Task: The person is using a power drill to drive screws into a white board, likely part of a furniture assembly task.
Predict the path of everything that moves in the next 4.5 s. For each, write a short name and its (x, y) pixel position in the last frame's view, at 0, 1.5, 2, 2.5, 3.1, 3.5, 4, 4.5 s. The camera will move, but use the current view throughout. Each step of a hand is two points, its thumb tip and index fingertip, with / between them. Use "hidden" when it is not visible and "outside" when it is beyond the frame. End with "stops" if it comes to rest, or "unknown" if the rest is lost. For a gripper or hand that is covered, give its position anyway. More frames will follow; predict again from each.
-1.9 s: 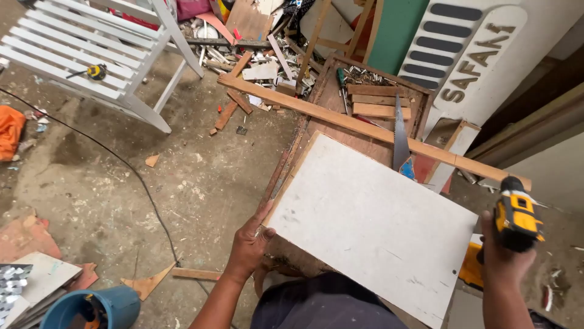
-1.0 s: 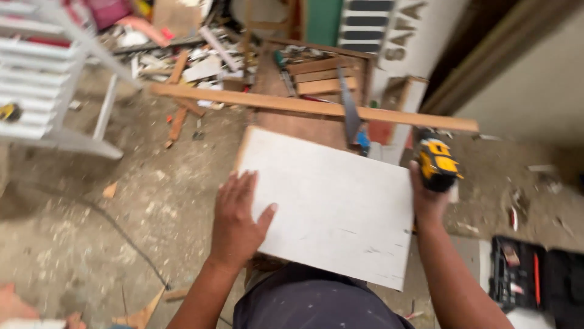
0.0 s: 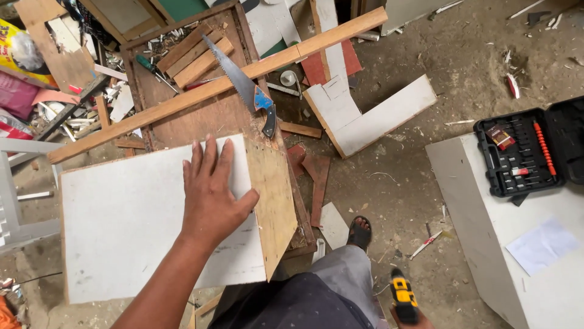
yellow and black cordless drill: (403, 296) (253, 295) hidden hidden hidden hidden hidden hidden
white-panelled wooden box: (173, 219) (186, 218) (172, 224) (165, 226) (146, 235) (162, 243) (144, 251) (144, 257)
left hand: (254, 191)/(227, 141) (65, 239)/(91, 242) (50, 241)/(78, 241) (58, 240)/(60, 218) (28, 226)/(77, 223) (41, 266)/(95, 252) (53, 252)/(28, 229) (55, 258)/(44, 244)
right hand: (389, 306)/(404, 308) (244, 244)/(254, 233) unknown

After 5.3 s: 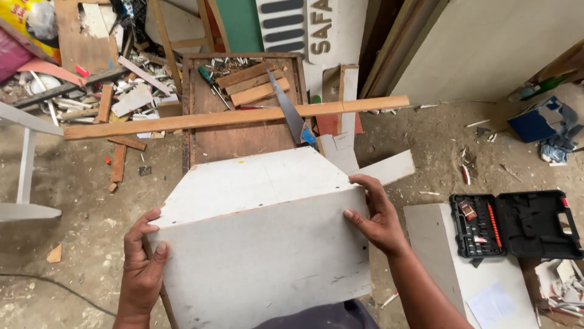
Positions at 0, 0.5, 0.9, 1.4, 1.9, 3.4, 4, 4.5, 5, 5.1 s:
white-panelled wooden box: (263, 245) (261, 247) (262, 247) (261, 249) (253, 234) (258, 181) stops
left hand: (163, 247)/(155, 233) (163, 252)/(155, 238) (163, 252)/(155, 239) (163, 255)/(156, 242) (158, 226)/(149, 208) (163, 144)/(158, 133) (166, 151)/(163, 142) stops
right hand: (348, 213)/(356, 185) (354, 217)/(338, 198) (352, 217)/(343, 197) (352, 220)/(341, 197) (344, 190)/(337, 171) (332, 232)/(354, 187) (338, 228)/(369, 193) (310, 295)/(311, 292) (372, 226)/(365, 226) (379, 210)/(369, 210)

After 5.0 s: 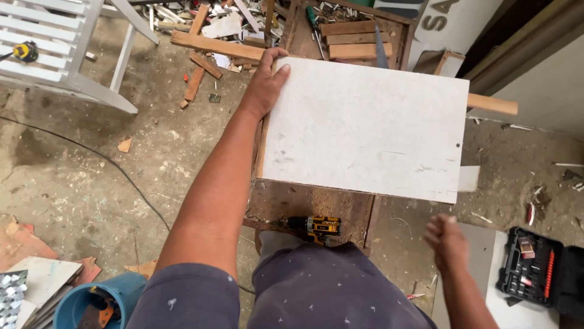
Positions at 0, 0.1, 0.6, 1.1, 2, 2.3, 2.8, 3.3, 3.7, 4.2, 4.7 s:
white-panelled wooden box: (365, 130) (365, 131) (359, 135) (354, 177) (317, 183) (306, 176) (282, 174) (280, 171) (279, 174) (279, 173) (276, 164)
left hand: (287, 67)/(288, 58) (288, 67)/(290, 57) (283, 69)/(281, 55) (270, 112)/(270, 96) (209, 126)/(220, 130) (180, 125)/(198, 131) (159, 131)/(177, 133) (159, 124)/(178, 128) (162, 122)/(179, 126) (166, 117)/(181, 124) (171, 116)/(190, 123)
right hand: (447, 216)/(435, 215) (473, 201)/(456, 198) (497, 170)/(464, 138) (470, 211)/(454, 190) (431, 188)/(426, 159) (385, 208)/(392, 151) (340, 230)/(348, 147) (338, 242)/(347, 146) (337, 242)/(352, 145) (344, 241)/(358, 142) (543, 242)/(518, 130)

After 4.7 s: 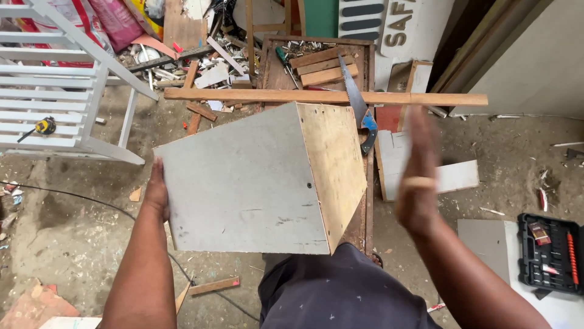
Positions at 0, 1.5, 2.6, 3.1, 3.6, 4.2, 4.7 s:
white-panelled wooden box: (260, 181) (330, 149) (332, 145) (330, 148) (334, 149) (333, 144) (334, 144)
left hand: (158, 152)/(178, 157) (240, 103)/(249, 114) (228, 111)/(243, 108) (247, 113)/(255, 110) (227, 136)/(249, 123) (242, 124)/(258, 130) (252, 126)/(265, 121)
right hand: (431, 187)/(406, 106) (388, 132)/(407, 117) (386, 133)/(407, 122) (388, 137)/(404, 123) (395, 149)/(393, 140) (391, 152)/(410, 138) (397, 153)/(419, 138)

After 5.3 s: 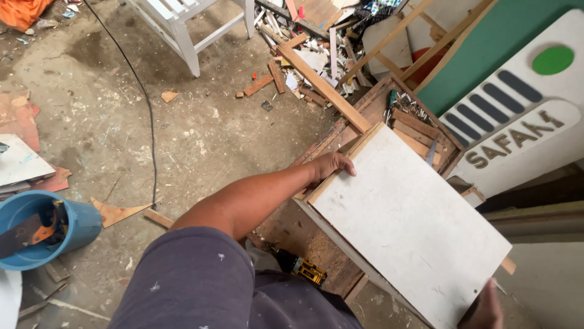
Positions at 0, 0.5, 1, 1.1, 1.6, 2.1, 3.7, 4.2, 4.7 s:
white-panelled wooden box: (408, 224) (404, 220) (400, 213) stops
left hand: (355, 170)/(355, 173) (352, 172)/(352, 175) (360, 141)/(362, 146) (345, 123)/(350, 137) (374, 147)/(363, 117) (380, 141)/(377, 122) (369, 127)/(363, 138) (354, 122)/(351, 137) (369, 131)/(360, 138)
right hand: (478, 278)/(466, 267) (504, 249)/(491, 237) (484, 229)/(495, 230) (483, 225)/(492, 226) (492, 230)/(498, 217) (507, 250)/(506, 239) (490, 244)/(475, 237) unknown

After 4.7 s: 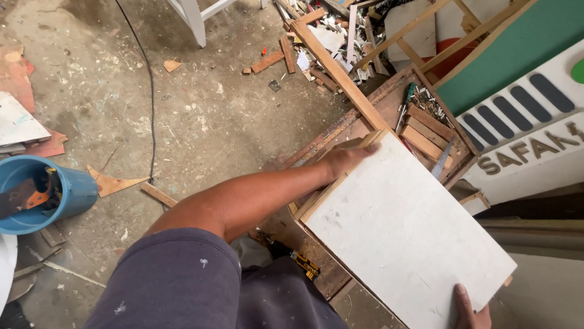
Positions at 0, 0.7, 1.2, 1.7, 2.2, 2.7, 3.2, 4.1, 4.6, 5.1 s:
white-panelled wooden box: (405, 230) (401, 232) (402, 234) (402, 233) (402, 237) (406, 237) (393, 220) (403, 234) (383, 291) (365, 290)
left hand: (387, 144)/(374, 145) (368, 167)/(368, 169) (368, 167)/(364, 168) (373, 156)/(371, 154) (370, 194)/(343, 174) (370, 192)/(341, 166) (346, 166)/(334, 162) (358, 179)/(341, 182) (321, 235)/(319, 203) (313, 244)/(304, 191)
right hand: (453, 285)/(473, 288) (458, 285)/(470, 287) (457, 287)/(474, 290) (461, 280)/(494, 268) (453, 284)/(500, 273) (461, 286)/(494, 272) outside/(466, 304) outside outside/(503, 325) (466, 301)/(462, 300)

